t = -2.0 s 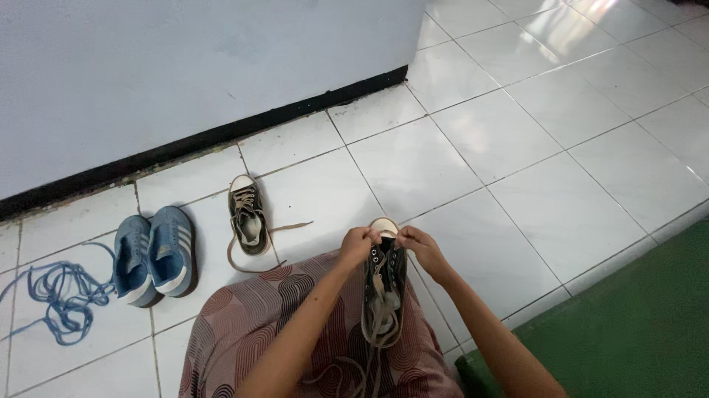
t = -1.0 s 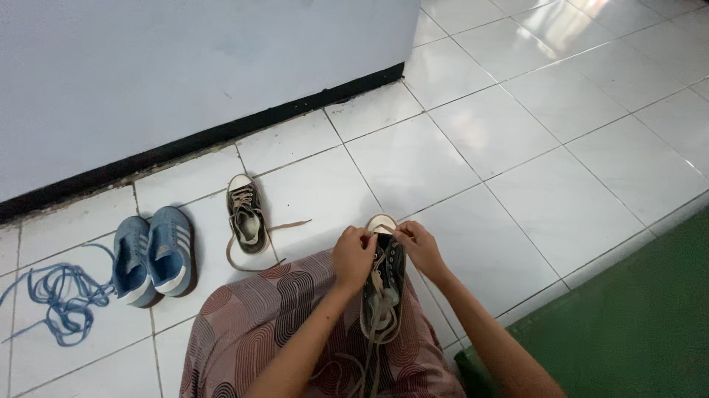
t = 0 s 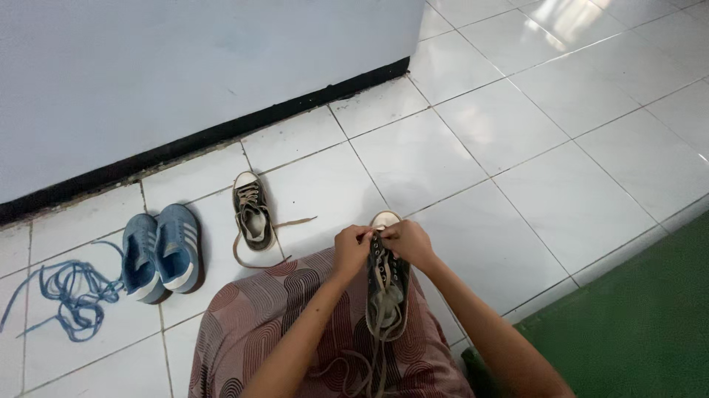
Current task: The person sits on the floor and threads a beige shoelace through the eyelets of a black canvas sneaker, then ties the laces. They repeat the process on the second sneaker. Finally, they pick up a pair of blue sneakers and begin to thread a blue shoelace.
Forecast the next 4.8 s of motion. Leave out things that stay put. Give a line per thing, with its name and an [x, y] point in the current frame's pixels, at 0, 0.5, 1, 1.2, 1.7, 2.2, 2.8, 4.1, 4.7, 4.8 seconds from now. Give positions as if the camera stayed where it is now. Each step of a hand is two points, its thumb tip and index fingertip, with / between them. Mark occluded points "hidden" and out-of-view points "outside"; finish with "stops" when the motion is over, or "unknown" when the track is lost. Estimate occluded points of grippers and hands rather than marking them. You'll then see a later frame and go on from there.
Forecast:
beige shoelace: [382, 286] [382, 292] [380, 300] [379, 299] [378, 301] [380, 301] [378, 298] [384, 309] [395, 337] [393, 383]
left hand: [372, 232]/[372, 228] [377, 238]/[370, 236] [385, 246]/[372, 240] [384, 243]/[372, 236] [381, 243]/[374, 241] [382, 235]/[376, 234] [376, 226]/[364, 228] [381, 299]/[372, 296] [377, 179]/[361, 218] [380, 204]/[363, 223]
right hand: [384, 243]/[382, 239] [388, 243]/[391, 245] [392, 275]/[396, 271] [393, 266]/[395, 263] [399, 237]/[398, 237] [397, 237]/[398, 236] [384, 245]/[383, 239] [394, 311]/[394, 303] [525, 169]/[499, 158] [567, 158]/[533, 150]

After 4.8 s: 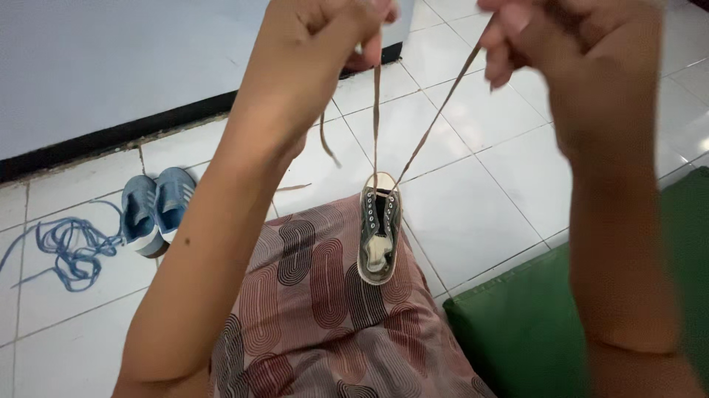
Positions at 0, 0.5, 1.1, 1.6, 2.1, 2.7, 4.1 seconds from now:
beige shoelace: [388, 190] [396, 193] [408, 204] [388, 223] [385, 221] [362, 217] [293, 157]
left hand: outside/[375, 54] [395, 252]/[392, 263] [379, 211]/[376, 208] [385, 198]/[368, 188] [372, 199]/[362, 197] [359, 199]/[359, 201] [87, 76]/[105, 96]
right hand: [506, 17]/[487, 18] [427, 176]/[421, 169] [431, 158]/[423, 156] [381, 193]/[378, 190] [382, 196]/[380, 195] [375, 194]/[374, 195] [385, 203]/[389, 189]

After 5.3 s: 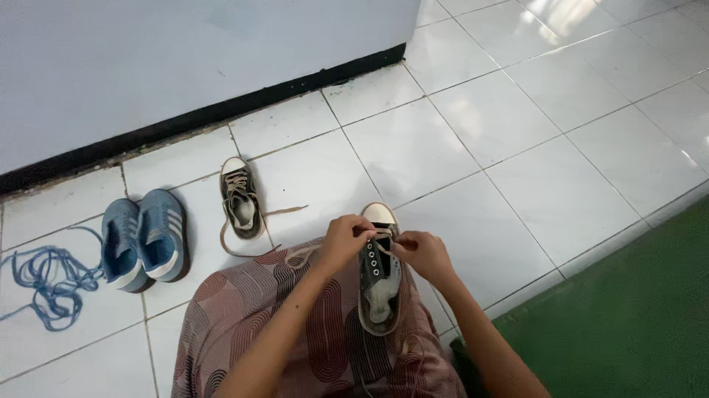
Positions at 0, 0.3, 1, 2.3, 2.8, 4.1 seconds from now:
beige shoelace: [379, 233] [380, 233] [391, 249] [391, 249] [391, 250] [450, 260]
left hand: [374, 232]/[373, 230] [369, 233]/[367, 234] [386, 241]/[384, 240] [388, 245]/[386, 245] [390, 245]/[389, 245] [381, 265]/[362, 235]
right hand: [395, 248]/[400, 245] [397, 250]/[404, 249] [403, 252]/[404, 254] [405, 253]/[404, 257] [405, 253]/[403, 254] [652, 305]/[656, 303]

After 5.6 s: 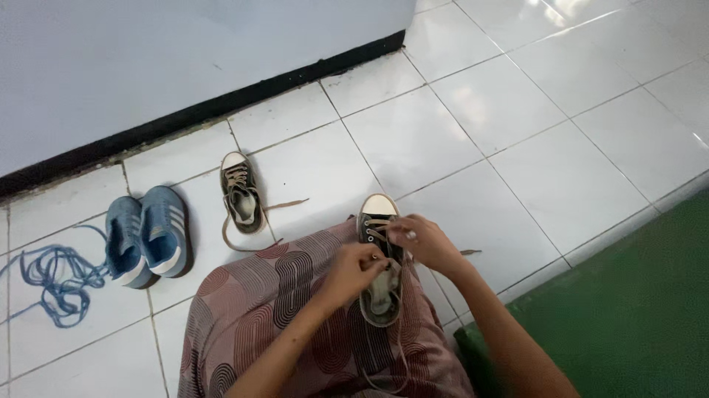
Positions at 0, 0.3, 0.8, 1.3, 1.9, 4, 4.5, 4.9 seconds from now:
beige shoelace: [385, 231] [394, 237] [405, 237] [374, 232] [376, 231] [419, 217] [404, 221] [391, 223]
left hand: [386, 265]/[381, 262] [375, 228]/[373, 232] [330, 232]/[332, 241] [376, 229]/[371, 234] [375, 240]/[379, 239] [393, 258]/[362, 230] [388, 267]/[377, 238] [375, 253]/[367, 250]
right hand: [394, 239]/[390, 231] [433, 254]/[431, 262] [581, 198]/[550, 208] [367, 231]/[369, 227] [387, 235]/[393, 230] [600, 142]/[585, 142] unknown

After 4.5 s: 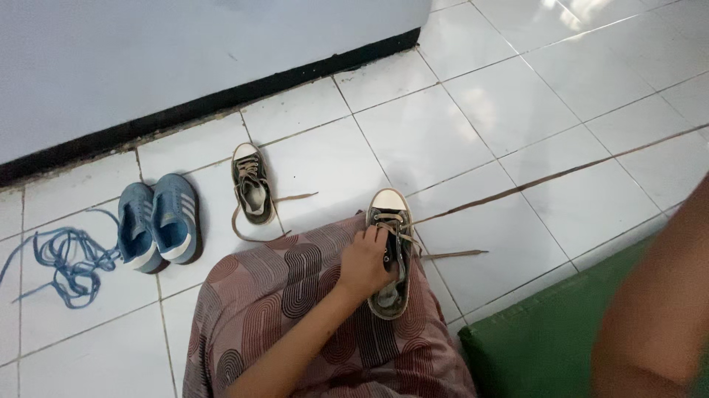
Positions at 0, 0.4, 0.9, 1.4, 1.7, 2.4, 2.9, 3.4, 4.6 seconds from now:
beige shoelace: [412, 219] [399, 221] [383, 224] [381, 228] [380, 230] [342, 225] [327, 234] [385, 226] [402, 237]
left hand: [395, 265]/[384, 235] [382, 250]/[374, 247] [365, 244]/[370, 238] [364, 241]/[372, 235] [374, 237]/[369, 237] [131, 186]/[138, 189] [130, 199]/[136, 204] [374, 239]/[374, 227] [385, 261]/[379, 240]

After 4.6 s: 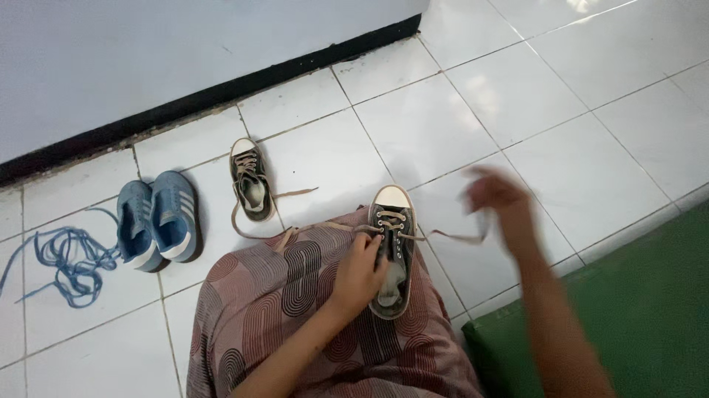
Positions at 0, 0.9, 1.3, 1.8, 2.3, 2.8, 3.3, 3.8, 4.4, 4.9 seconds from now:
beige shoelace: [401, 233] [375, 229] [372, 231] [340, 227] [375, 225] [375, 225] [381, 228] [382, 230] [388, 239] [400, 240]
left hand: [384, 258]/[378, 236] [363, 249]/[367, 239] [365, 237]/[367, 238] [182, 183]/[200, 197] [367, 232]/[365, 234] [392, 238]/[389, 240] [391, 250]/[387, 240] [390, 257]/[374, 242] [380, 272]/[363, 262] [367, 254]/[351, 241]
right hand: [482, 186]/[472, 181] [387, 245]/[386, 242] [379, 240]/[382, 238] [393, 262]/[411, 240] [408, 250]/[411, 249] [410, 250]/[415, 255] [401, 240]/[401, 237] [400, 244]/[402, 243] [464, 235]/[463, 237] [592, 236]/[580, 239]

